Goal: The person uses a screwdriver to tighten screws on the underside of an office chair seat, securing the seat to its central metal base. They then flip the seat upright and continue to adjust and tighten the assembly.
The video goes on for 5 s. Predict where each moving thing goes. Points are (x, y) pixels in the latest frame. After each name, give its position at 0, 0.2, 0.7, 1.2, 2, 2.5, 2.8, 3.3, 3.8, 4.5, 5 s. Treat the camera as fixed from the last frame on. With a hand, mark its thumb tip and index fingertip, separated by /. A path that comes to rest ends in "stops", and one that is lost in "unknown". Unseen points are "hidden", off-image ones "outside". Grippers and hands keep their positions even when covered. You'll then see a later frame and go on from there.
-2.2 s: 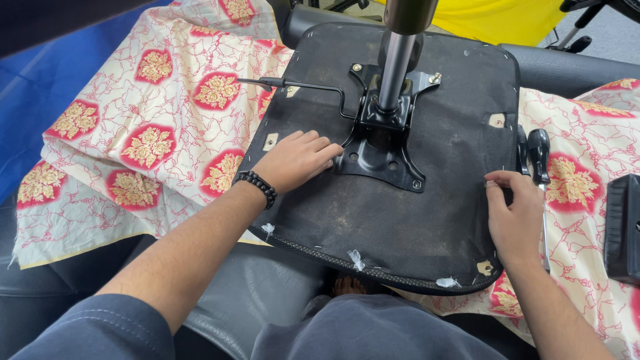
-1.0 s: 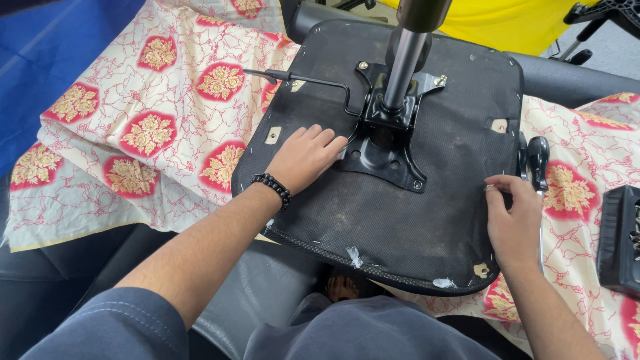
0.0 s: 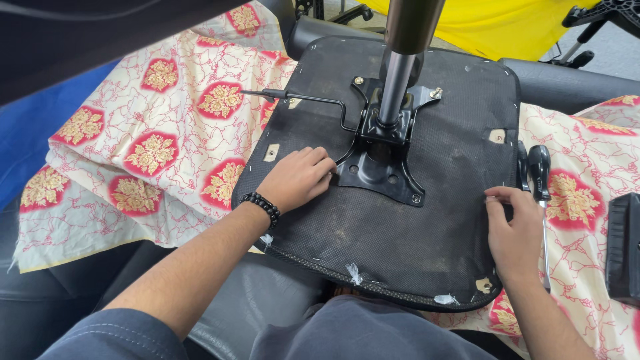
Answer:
short metal bolt: hidden (332, 171) (330, 170) (329, 171) (327, 171) (328, 173) (327, 171) (325, 170) (324, 167) (322, 163) (319, 162)
left hand: (330, 177)/(329, 169) (330, 174)/(321, 166) (328, 177)/(326, 167) (328, 180)/(336, 166) (328, 169)/(317, 163) (328, 174)/(328, 168) (330, 170)/(316, 170) (331, 173)/(315, 170) (328, 173)/(321, 166) (321, 167)/(316, 161) (309, 160)/(310, 160)
right hand: (491, 200)/(489, 194) (491, 200)/(489, 195) (489, 200)/(487, 195) (489, 201)/(486, 196) (491, 200)/(489, 195) (492, 200)/(489, 195) (489, 202)/(485, 195) (487, 203)/(484, 194) (485, 205)/(482, 196) (350, 185)/(347, 176) (321, 168)/(325, 162)

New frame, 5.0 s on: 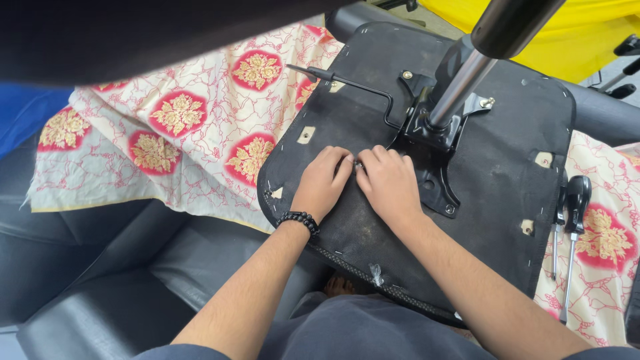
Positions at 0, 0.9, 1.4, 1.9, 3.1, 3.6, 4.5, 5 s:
short metal bolt: (357, 162) hidden hidden hidden (388, 192) (485, 209) (558, 229) hidden
left hand: (348, 159)/(347, 158) (342, 152)/(339, 152) (336, 154)/(339, 152) (336, 153)/(336, 152) (352, 170)/(343, 165) (486, 209)/(485, 205) (555, 227)/(556, 224) (533, 217)/(537, 216)
right hand: (358, 168)/(363, 162) (359, 175)/(365, 155) (359, 174)/(362, 154) (362, 173)/(375, 159) (395, 195)/(392, 190) (493, 213)/(481, 205) (566, 236)/(567, 223) outside

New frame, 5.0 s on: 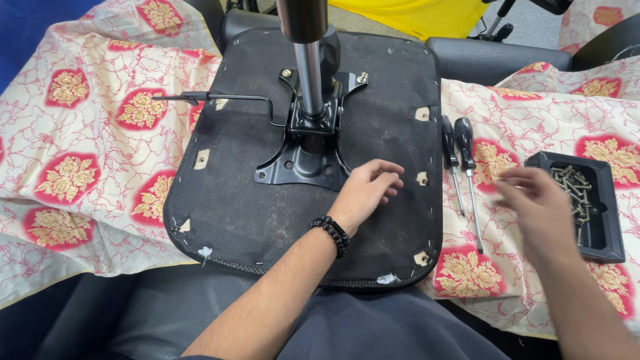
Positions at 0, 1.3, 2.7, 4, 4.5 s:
black office chair seat with metal base: (312, 153) (312, 153) (311, 159) (289, 162) (297, 147)
left hand: (393, 175)/(401, 172) (300, 148)/(267, 130) (149, 192)/(153, 195) (202, 251)/(218, 245) (242, 261)/(263, 255)
right hand: (501, 187)/(503, 178) (437, 167)/(445, 160) (409, 186)/(409, 191) (423, 143)/(431, 139) (420, 86)/(444, 79)

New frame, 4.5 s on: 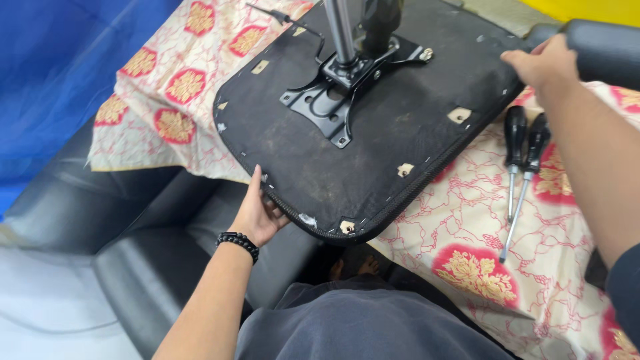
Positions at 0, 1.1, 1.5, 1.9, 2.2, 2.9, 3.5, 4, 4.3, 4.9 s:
black office chair seat with metal base: (355, 105) (368, 89) (365, 87) (368, 84) (358, 96) (350, 92) (334, 84) (346, 94) (347, 96) (341, 94)
left hand: (260, 167)/(284, 178) (271, 151)/(276, 158) (247, 140)/(251, 144) (227, 96)/(229, 104) (236, 74)/(238, 84) (247, 74)/(249, 83) (222, 94)/(222, 100) (238, 82)/(244, 92) (234, 71)/(247, 83) (242, 59)/(245, 65)
right hand: (502, 59)/(539, 55) (499, 37)/(509, 56) (515, 51)/(528, 62) (542, 100)/(546, 118) (495, 164)/(494, 178) (470, 174)/(470, 189) (456, 147)/(468, 168) (454, 117)/(469, 144) (454, 118)/(475, 150) (457, 96)/(478, 136)

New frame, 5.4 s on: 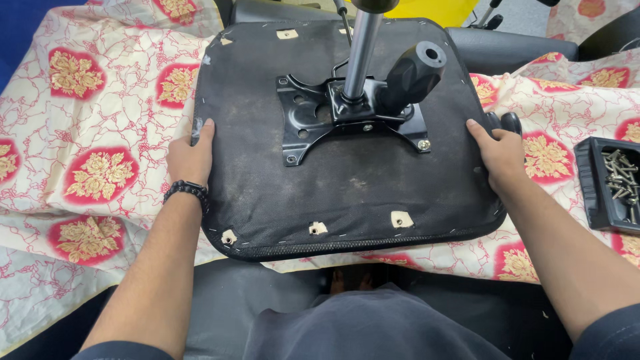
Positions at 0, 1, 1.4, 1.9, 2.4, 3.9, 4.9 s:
black office chair seat with metal base: (347, 134) (356, 147) (363, 139) (372, 137) stops
large black-handled screwdriver: (512, 126) (512, 126) (512, 126) (512, 126) (512, 126) (530, 134) (528, 150)
short metal bolt: (424, 145) (424, 145) (424, 145) (424, 145) (424, 145) hidden (505, 170)
left hand: (211, 124)/(200, 140) (227, 125)/(208, 122) (339, 163)/(325, 134) (419, 175)/(397, 145) (419, 140)/(401, 133) (468, 132)/(452, 134) (457, 176)/(456, 158)
right hand: (471, 122)/(476, 148) (483, 159)/(480, 177) (490, 161)/(481, 161) (510, 160)/(497, 171) (501, 160)/(521, 151) (534, 138)/(547, 124) (522, 156)/(515, 165)

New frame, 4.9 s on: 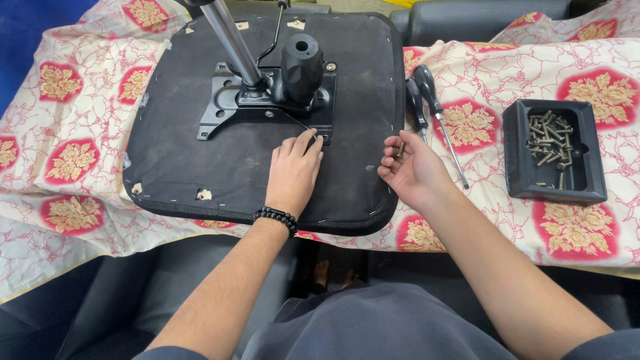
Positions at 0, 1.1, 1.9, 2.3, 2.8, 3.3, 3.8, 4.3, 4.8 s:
short metal bolt: (401, 150) (382, 158) (447, 182) (435, 243) hidden hidden hidden hidden hidden
left hand: (320, 156)/(320, 139) (351, 208)/(343, 170) (341, 279)/(368, 251) (318, 327)/(341, 309) (376, 297)/(395, 278) (441, 242)/(457, 218) (365, 170)/(368, 158) (191, 195)/(158, 191) (176, 199)/(192, 199)
right hand: (402, 134)/(393, 144) (387, 143)/(377, 149) (501, 180)/(446, 159) (481, 247)/(444, 234) (483, 254)/(476, 269) (573, 166)/(566, 160) (448, 151)/(445, 149) (376, 122)/(391, 122) (372, 86)/(384, 95)

